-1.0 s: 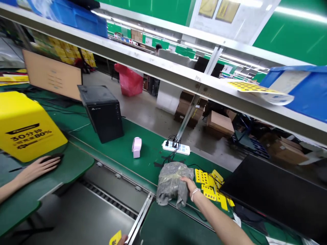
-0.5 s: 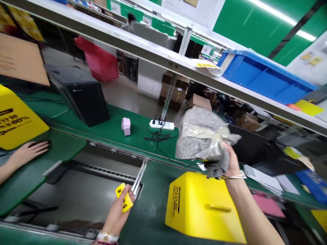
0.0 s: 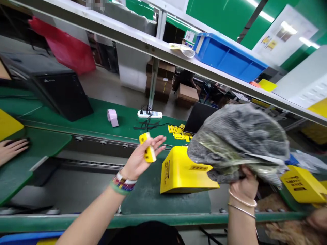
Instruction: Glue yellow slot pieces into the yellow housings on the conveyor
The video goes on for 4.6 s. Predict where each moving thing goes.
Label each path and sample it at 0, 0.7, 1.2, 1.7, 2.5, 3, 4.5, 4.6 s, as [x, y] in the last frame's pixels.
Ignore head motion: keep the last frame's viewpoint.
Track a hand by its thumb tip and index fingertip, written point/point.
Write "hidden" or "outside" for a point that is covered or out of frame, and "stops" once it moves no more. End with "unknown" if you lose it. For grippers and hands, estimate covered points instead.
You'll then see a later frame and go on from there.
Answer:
grey cloth-wrapped taped bundle: [238, 144] [249, 130] [248, 138] [238, 143] [224, 149] [241, 147] hidden hidden
small yellow slot piece: [148, 148] [200, 129] [218, 155] [149, 183] [145, 198] [140, 201] hidden hidden
left hand: [152, 139]/[152, 146] [205, 124]/[200, 134] [235, 148]/[211, 156] [148, 167]/[150, 179] [144, 185]/[146, 196] [139, 185]/[140, 196] unknown
right hand: [241, 167]/[248, 162] [237, 160]/[244, 152] [243, 165]/[246, 158] unknown

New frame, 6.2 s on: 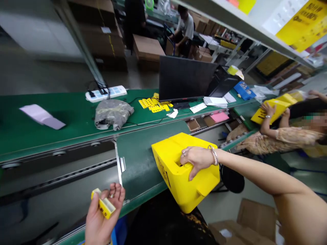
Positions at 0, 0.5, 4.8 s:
small yellow slot piece: [103, 203] [118, 190] [194, 196]
left hand: [99, 192]/[104, 194] [115, 178]/[119, 183] [186, 184]/[190, 186]
right hand: [188, 180]/[186, 167] [195, 186]/[187, 174] [194, 172]/[192, 172]

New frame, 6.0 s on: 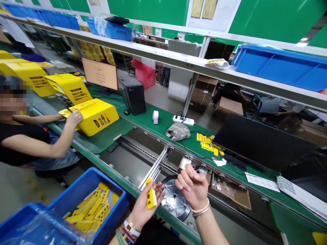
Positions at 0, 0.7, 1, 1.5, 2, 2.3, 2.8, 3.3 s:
small yellow slot piece: [151, 193] [148, 188] [149, 189] [151, 192] [152, 194] [150, 192] [136, 195] [139, 193]
left hand: [155, 181]/[154, 187] [153, 176]/[151, 184] [154, 177]/[152, 185] [156, 179]/[155, 187] [157, 182]/[156, 189] [154, 180]/[154, 188] [138, 187]/[139, 188] [142, 189]/[143, 185]
right hand: [194, 176]/[194, 179] [172, 179]/[184, 177] [183, 170]/[190, 175] [185, 186]/[194, 181] [187, 189]/[197, 184] [183, 193]/[192, 189] [155, 204]/[153, 202] [139, 190]/[143, 190]

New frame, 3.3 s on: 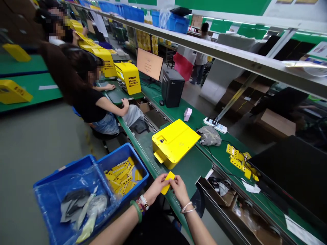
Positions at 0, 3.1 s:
yellow housing with black print: [176, 143] [251, 217]
left hand: [172, 180]/[172, 176] [259, 203]/[250, 193]
right hand: [168, 179]/[170, 181] outside/[254, 228]

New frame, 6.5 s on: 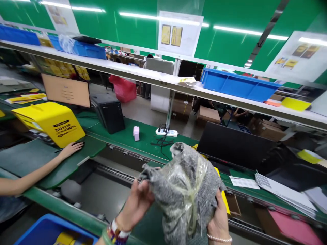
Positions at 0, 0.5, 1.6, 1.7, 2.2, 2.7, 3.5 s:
grey cloth-wrapped taped bundle: [184, 191] [189, 196] [234, 188] [236, 184] [215, 167] [238, 144] [222, 168]
left hand: [142, 177]/[161, 171] [168, 190]/[168, 181] [200, 181]/[196, 160] [214, 179]/[204, 148] [204, 170]/[199, 150] [215, 158]/[210, 136] [214, 174]/[208, 154]

